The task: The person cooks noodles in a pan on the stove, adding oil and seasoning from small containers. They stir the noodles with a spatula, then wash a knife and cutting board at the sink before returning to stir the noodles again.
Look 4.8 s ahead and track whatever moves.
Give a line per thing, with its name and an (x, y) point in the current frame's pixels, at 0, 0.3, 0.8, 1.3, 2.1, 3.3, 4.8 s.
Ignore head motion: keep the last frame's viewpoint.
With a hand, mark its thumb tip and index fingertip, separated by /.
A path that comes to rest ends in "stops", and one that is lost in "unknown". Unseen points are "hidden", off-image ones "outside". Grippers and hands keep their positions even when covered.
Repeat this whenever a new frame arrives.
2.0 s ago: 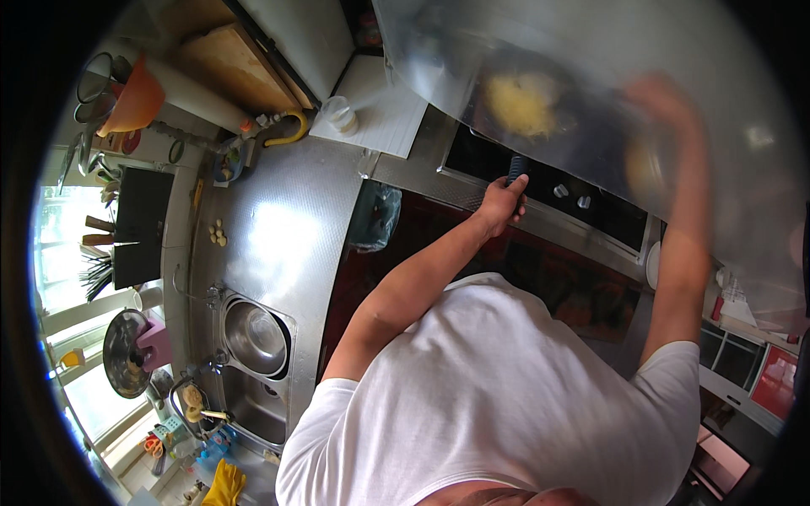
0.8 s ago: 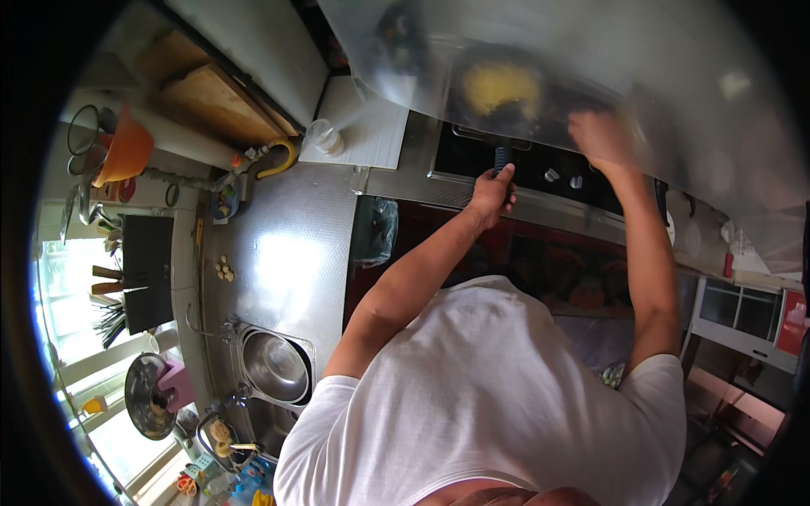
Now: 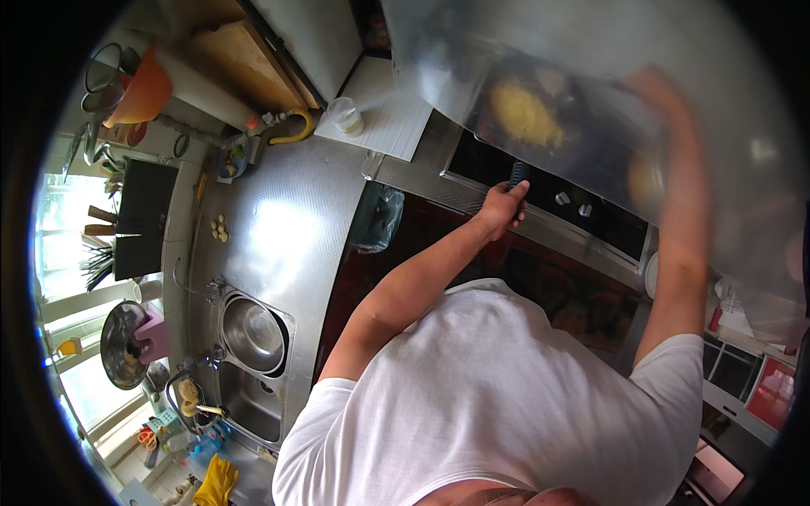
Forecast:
metal spatula: (585, 83) (567, 92) (591, 140) (565, 150) (576, 95) (566, 150) (578, 98)
right hand: (615, 82)/(627, 86) (594, 88)/(603, 90) (622, 160)/(623, 157) (597, 161)/(601, 165) (613, 93)/(619, 97) (607, 165)/(611, 167) (616, 100)/(621, 100)

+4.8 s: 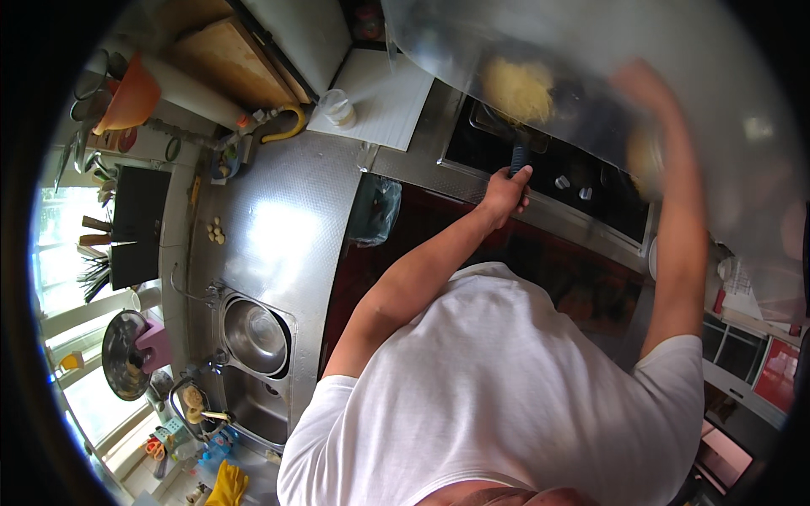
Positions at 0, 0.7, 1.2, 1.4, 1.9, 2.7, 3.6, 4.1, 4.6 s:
metal spatula: (577, 81) (560, 97) (579, 132) (565, 120) (557, 101) (563, 135) (594, 102) (574, 77) (572, 74)
yellow noodles: (519, 91) (538, 118) (531, 97) (537, 90) (533, 96) (545, 100) (530, 87) (513, 93) (526, 100)
right hand: (616, 82)/(621, 83) (615, 111)/(616, 100) (617, 149)/(619, 144) (595, 134)/(600, 137) (595, 119)/(594, 104) (583, 152)/(589, 157) (636, 98)/(642, 104) (618, 76)/(624, 77) (596, 68)/(604, 67)

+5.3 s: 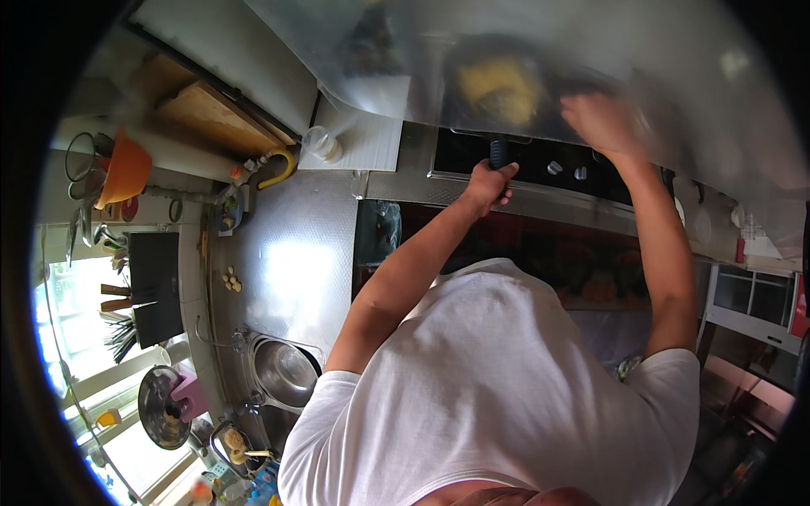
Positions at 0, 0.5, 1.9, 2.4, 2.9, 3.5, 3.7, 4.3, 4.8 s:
metal spatula: (530, 104) (537, 103) (550, 108) (561, 67) (549, 60) (546, 98) (538, 99) (549, 117) (567, 77)
yellow noodles: (499, 86) (495, 82) (499, 85) (495, 83) (488, 94) (506, 104) (503, 91) (497, 87) (495, 84)
right hand: (574, 113)/(575, 108) (582, 105)/(583, 104) (587, 121)/(592, 120) (597, 51)/(608, 54) (583, 47)/(593, 44) (581, 95)/(585, 89) (578, 105)/(579, 99) (584, 124)/(590, 128) (608, 69)/(612, 71)

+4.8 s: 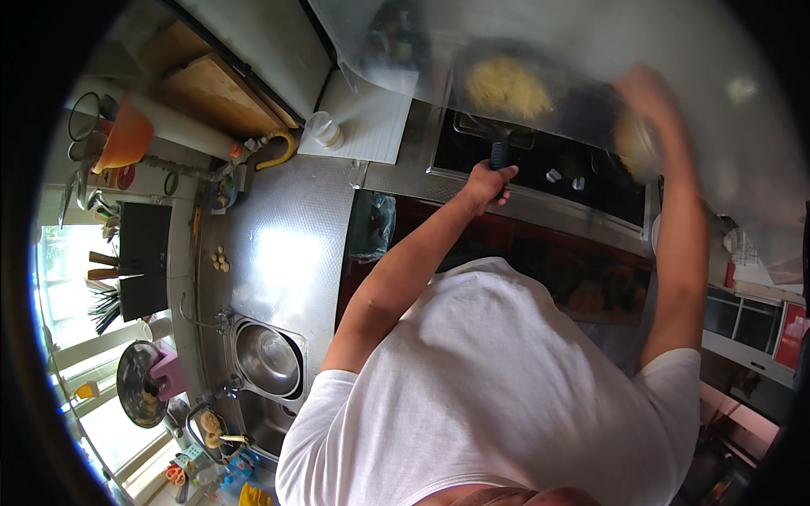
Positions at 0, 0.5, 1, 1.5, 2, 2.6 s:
metal spatula: (580, 89) (564, 78) (554, 75) (565, 85) (576, 96) (548, 117)
yellow noodles: (508, 87) (495, 96) (504, 100) (514, 102) (521, 97) (519, 84)
right hand: (621, 86)/(625, 89) (606, 67)/(613, 68) (584, 60)/(593, 61) (575, 54)/(573, 50) (620, 114)/(616, 102) (583, 132)/(586, 137)

